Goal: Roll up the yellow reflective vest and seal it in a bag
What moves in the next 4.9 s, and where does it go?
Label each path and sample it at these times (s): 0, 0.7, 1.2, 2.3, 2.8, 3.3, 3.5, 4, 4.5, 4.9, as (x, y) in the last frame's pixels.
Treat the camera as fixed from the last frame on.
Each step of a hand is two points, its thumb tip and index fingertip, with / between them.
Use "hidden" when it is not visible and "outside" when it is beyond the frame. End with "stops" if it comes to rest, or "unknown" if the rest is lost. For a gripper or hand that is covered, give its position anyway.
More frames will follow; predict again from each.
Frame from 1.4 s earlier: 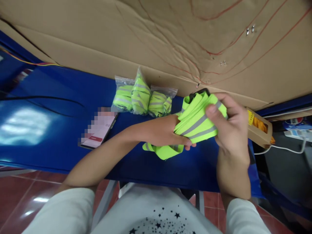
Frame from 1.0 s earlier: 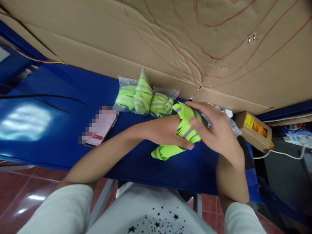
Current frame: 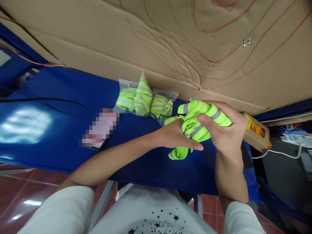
yellow reflective vest: (200, 122) (205, 121) (195, 130) (189, 117) (200, 149) (196, 153) (178, 131) (163, 131) (172, 141) (175, 150)
clear zip bag: (233, 128) (233, 128) (233, 128) (233, 128) (233, 128) (233, 128) (233, 128) (220, 125) (216, 128) (208, 132)
left hand: (205, 151)/(201, 138) (206, 143)/(205, 115) (200, 138)/(210, 114) (194, 139)/(195, 95) (204, 171)/(209, 153) (204, 157)/(202, 148) (186, 129)/(180, 123) (165, 117)/(164, 122) (180, 142)/(175, 135) (183, 151)/(176, 138)
right hand: (195, 115)/(200, 105) (211, 114)/(210, 111) (195, 107)/(185, 108) (189, 103)/(193, 99) (191, 149)/(192, 137) (199, 133)/(177, 148) (197, 137)/(181, 144) (207, 129)/(204, 126) (198, 134)/(201, 131) (196, 141)/(199, 136)

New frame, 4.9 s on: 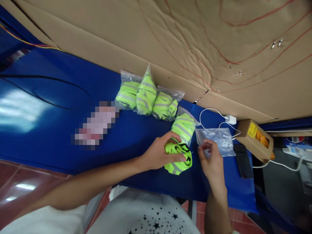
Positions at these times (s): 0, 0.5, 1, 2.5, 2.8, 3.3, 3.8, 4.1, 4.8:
yellow reflective vest: (178, 158) (178, 166) (177, 164) (171, 148) (173, 148) (174, 143) (176, 136) (177, 131) (166, 128)
clear zip bag: (216, 141) (200, 133) (192, 136) (171, 111) (184, 109) (174, 104) (170, 113) (172, 111) (158, 118)
left hand: (187, 161)/(180, 144) (189, 172)/(183, 144) (189, 169)/(178, 155) (172, 145)/(169, 136) (178, 150)/(181, 131) (178, 142)/(176, 128) (178, 143)/(180, 132) (179, 143)/(187, 138) (174, 141)/(179, 131)
right hand: (199, 148)/(202, 142) (194, 159)/(190, 153) (193, 158)/(190, 155) (170, 151)/(173, 137) (174, 151)/(175, 141) (175, 151)/(180, 134) (180, 145)/(187, 141) (174, 145)/(190, 135) (168, 140)/(183, 135)

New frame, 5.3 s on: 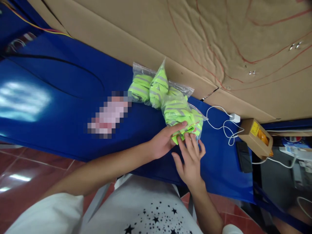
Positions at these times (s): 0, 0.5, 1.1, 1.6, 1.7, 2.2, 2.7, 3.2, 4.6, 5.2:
yellow reflective vest: (178, 116) (184, 133) (210, 163) (198, 162) (197, 158) (193, 153) (192, 158) (192, 161) (192, 174) (192, 172)
clear zip bag: (177, 114) (186, 136) (210, 159) (198, 159) (196, 156) (193, 152) (192, 156) (191, 159) (191, 173) (191, 171)
left hand: (188, 122)/(194, 127) (210, 174)/(208, 163) (206, 159)/(204, 149) (197, 147)/(186, 147) (196, 142)/(187, 139) (194, 135)/(188, 126) (194, 141)/(189, 141) (195, 144)/(192, 144) (195, 153)/(193, 155) (194, 151)/(194, 152)
right hand: (176, 151)/(179, 137) (194, 157)/(191, 148) (231, 147)/(224, 153) (210, 148)/(211, 144) (211, 145)/(211, 136) (209, 139)/(208, 141) (206, 141)/(205, 142) (203, 144)/(203, 146) (195, 155)/(196, 155) (198, 155)/(198, 154)

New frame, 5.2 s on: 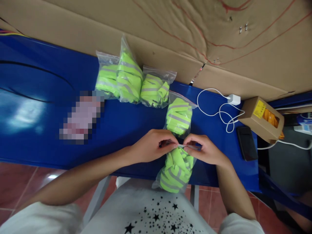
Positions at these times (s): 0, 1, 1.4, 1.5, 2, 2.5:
yellow reflective vest: (176, 171) (177, 169) (175, 170) (175, 171) (174, 172) (189, 160)
clear zip bag: (175, 170) (176, 168) (175, 169) (174, 169) (173, 171) (188, 159)
left hand: (178, 146)/(178, 147) (178, 144)/(178, 146) (177, 146)/(175, 149) (177, 146)/(176, 149) (176, 147)/(176, 149) (177, 143)/(182, 138)
right hand: (184, 150)/(184, 149) (184, 146)/(183, 146) (181, 148)/(180, 147) (181, 148)/(180, 147) (180, 149)/(179, 149) (200, 139)/(198, 136)

